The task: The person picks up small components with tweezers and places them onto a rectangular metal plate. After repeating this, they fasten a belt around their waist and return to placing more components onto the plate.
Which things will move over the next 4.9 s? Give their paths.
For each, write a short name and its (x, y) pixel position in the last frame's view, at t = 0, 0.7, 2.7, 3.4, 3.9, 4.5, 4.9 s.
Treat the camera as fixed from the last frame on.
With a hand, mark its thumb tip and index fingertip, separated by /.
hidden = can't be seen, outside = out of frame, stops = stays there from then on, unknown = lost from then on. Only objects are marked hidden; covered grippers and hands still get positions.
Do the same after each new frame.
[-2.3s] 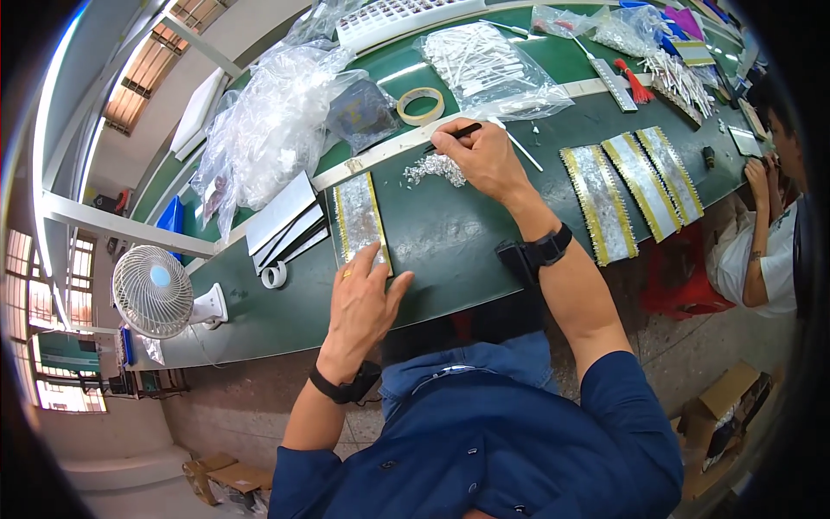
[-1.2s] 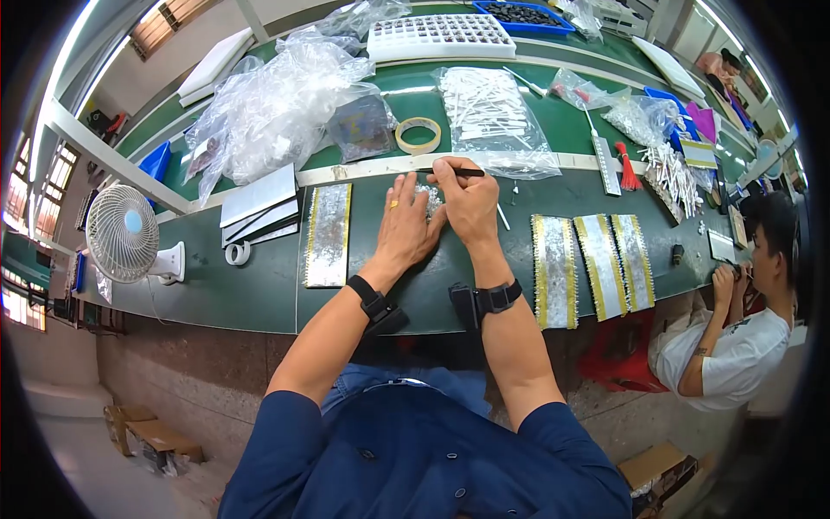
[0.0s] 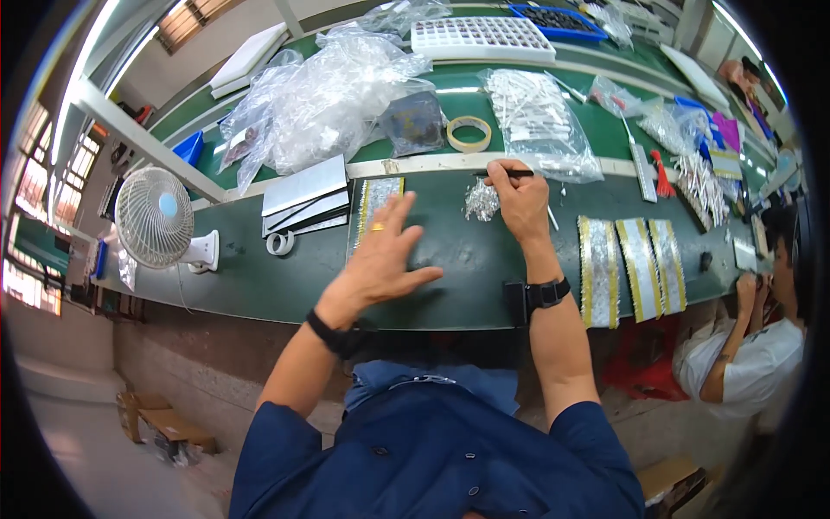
black tweezers: (510, 174) (495, 174) (480, 188) (495, 322) (497, 404) (489, 404) (485, 407)
metal plate with yellow taped edges: (377, 223) (414, 245) stops
left hand: (437, 271)/(416, 233) (424, 304)/(415, 276) (379, 348)/(381, 339) (352, 451)/(355, 445) (341, 432)/(333, 406) (355, 411)/(364, 397) (363, 403)/(364, 399)
right hand: (491, 164)/(489, 165) (478, 170)/(478, 172) (457, 189)/(459, 189) (524, 262)/(519, 266) (486, 407)/(490, 406) (487, 407)/(483, 397) (488, 406)/(487, 398)

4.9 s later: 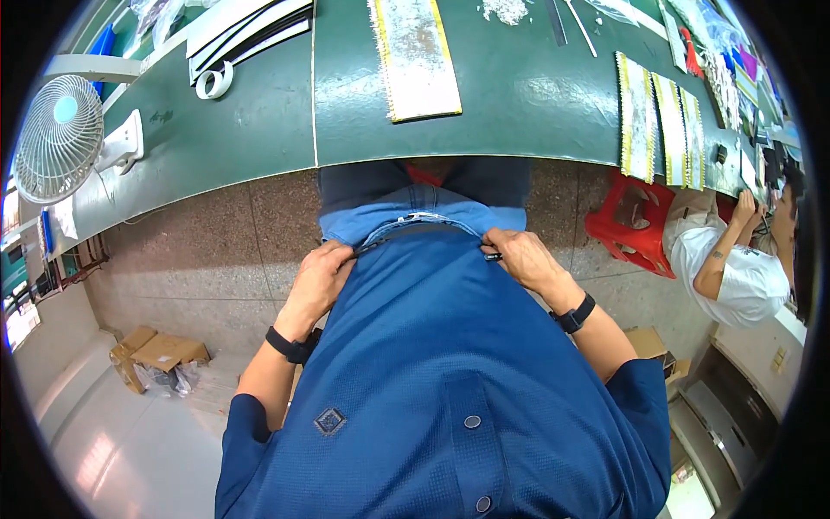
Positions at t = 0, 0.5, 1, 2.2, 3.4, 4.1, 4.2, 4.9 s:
black tweezers: (490, 256) (503, 261) (521, 268) (416, 186) (394, 210) (400, 212) (399, 209) (507, 205)
left hand: (349, 266)/(350, 261) (381, 268)/(374, 271) (331, 297)/(323, 299) (367, 228)/(367, 230) (329, 252)/(319, 252) (340, 277)/(341, 274) (347, 265)/(350, 257) (395, 247)/(396, 232)
right hand: (494, 255)/(492, 245) (529, 306)/(531, 300) (511, 267)/(527, 263) (401, 232)/(413, 224) (386, 256)/(403, 240) (393, 253)/(404, 234) (398, 254)/(405, 235) (475, 243)/(463, 228)

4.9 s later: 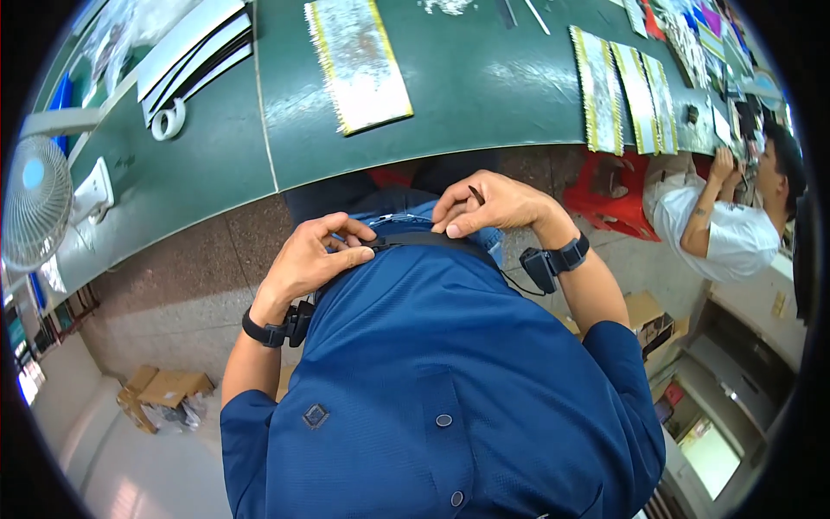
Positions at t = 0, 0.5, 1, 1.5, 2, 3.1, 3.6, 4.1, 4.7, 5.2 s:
black tweezers: (476, 196) (564, 170) (520, 72) (512, 71) (518, 72) (546, 59) (549, 66) (562, 59) (543, 40) (530, 40)
metal plate with yellow taped edges: (359, 64) (359, 64) (359, 64) (359, 64) (359, 64) (382, 67) (379, 60) stops
left hand: (369, 254)/(369, 238) (352, 232)/(351, 224) (398, 230)/(404, 217) (390, 247)/(402, 240) (390, 238)/(388, 234) (364, 64)/(361, 20) (352, 32)/(330, 22) (347, 12)/(345, 4) (346, 16)/(326, 23) (364, 37)/(335, 37)
right hand: (448, 239)/(435, 225) (536, 138)/(494, 159) (546, 38)/(481, 55) (517, 40)/(478, 53) (490, 53)/(489, 45) (515, 42)/(513, 43) (517, 46)/(516, 47) (533, 39)/(529, 40) (510, 24)/(512, 27) (499, 23)/(502, 26)

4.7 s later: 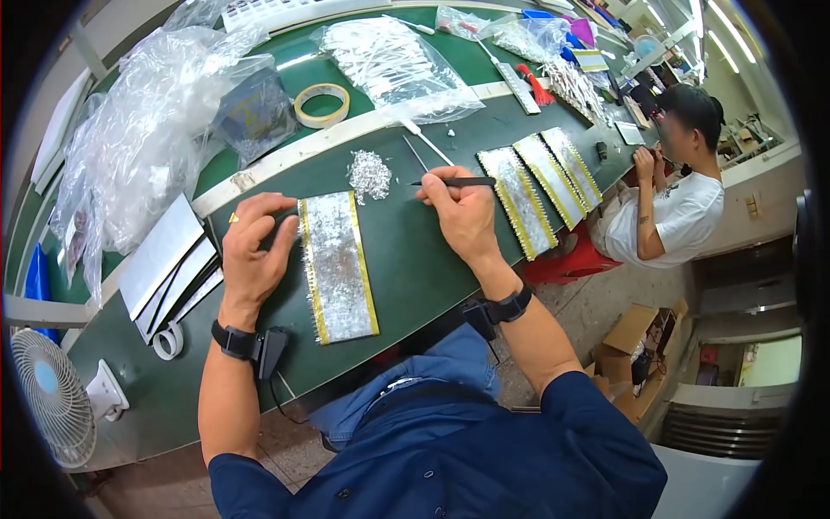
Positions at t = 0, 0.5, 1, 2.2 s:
black tweezers: (456, 182) (447, 185) (428, 212) (411, 220)
metal plate with yellow taped edges: (337, 267) (338, 264) (340, 271) (333, 286)
left hand: (292, 224)/(278, 236) (314, 239)/(291, 248) (327, 253)/(308, 243) (320, 273)/(302, 262)
right hand: (426, 180)/(428, 179) (417, 182)/(419, 181) (398, 210)/(396, 201) (381, 225)/(378, 218)

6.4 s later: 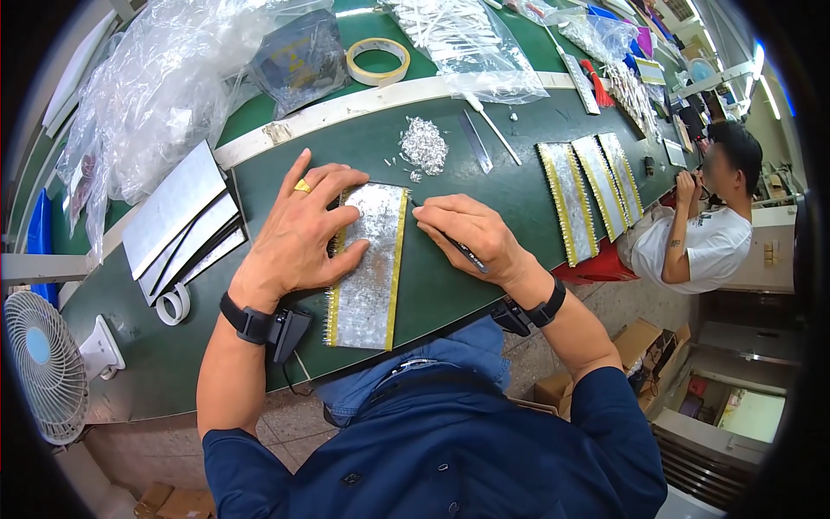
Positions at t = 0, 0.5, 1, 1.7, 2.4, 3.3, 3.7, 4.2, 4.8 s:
black tweezers: hidden hidden (451, 241) (452, 159) (466, 202) (451, 218) (449, 216) (446, 155) (464, 144)

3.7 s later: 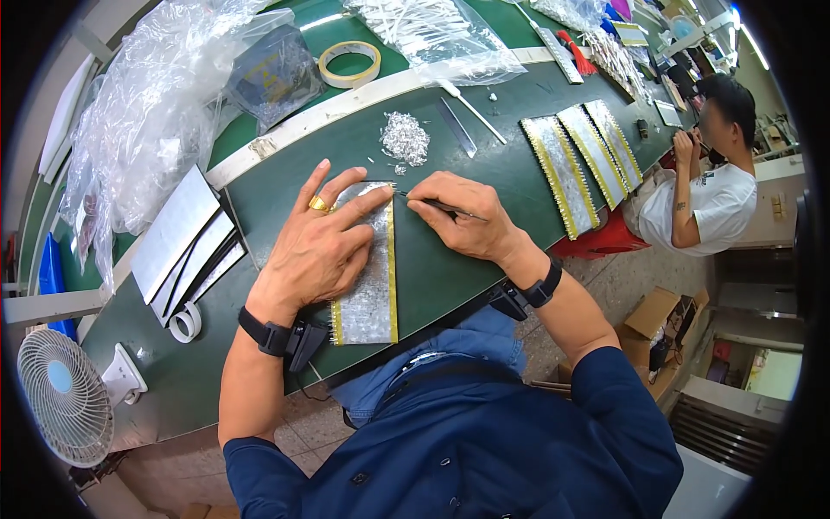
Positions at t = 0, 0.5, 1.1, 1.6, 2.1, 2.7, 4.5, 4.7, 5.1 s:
black tweezers: (438, 205) (428, 146) (444, 132) (431, 136) (445, 232) (439, 238) (442, 167) (441, 168) (441, 238)
left hand: (363, 244)/(353, 249) (338, 212)/(334, 215) (334, 209)/(333, 211) (335, 211)/(333, 211) (353, 228)/(347, 234) (357, 243)/(350, 249) stops
right hand: (415, 206)/(414, 199) (399, 160)/(399, 154) (412, 147)/(413, 139) (401, 150)/(403, 142) (421, 215)/(415, 204) (429, 237)/(412, 218) (412, 174)/(409, 162) (412, 178)/(409, 166) (422, 229)/(414, 218)

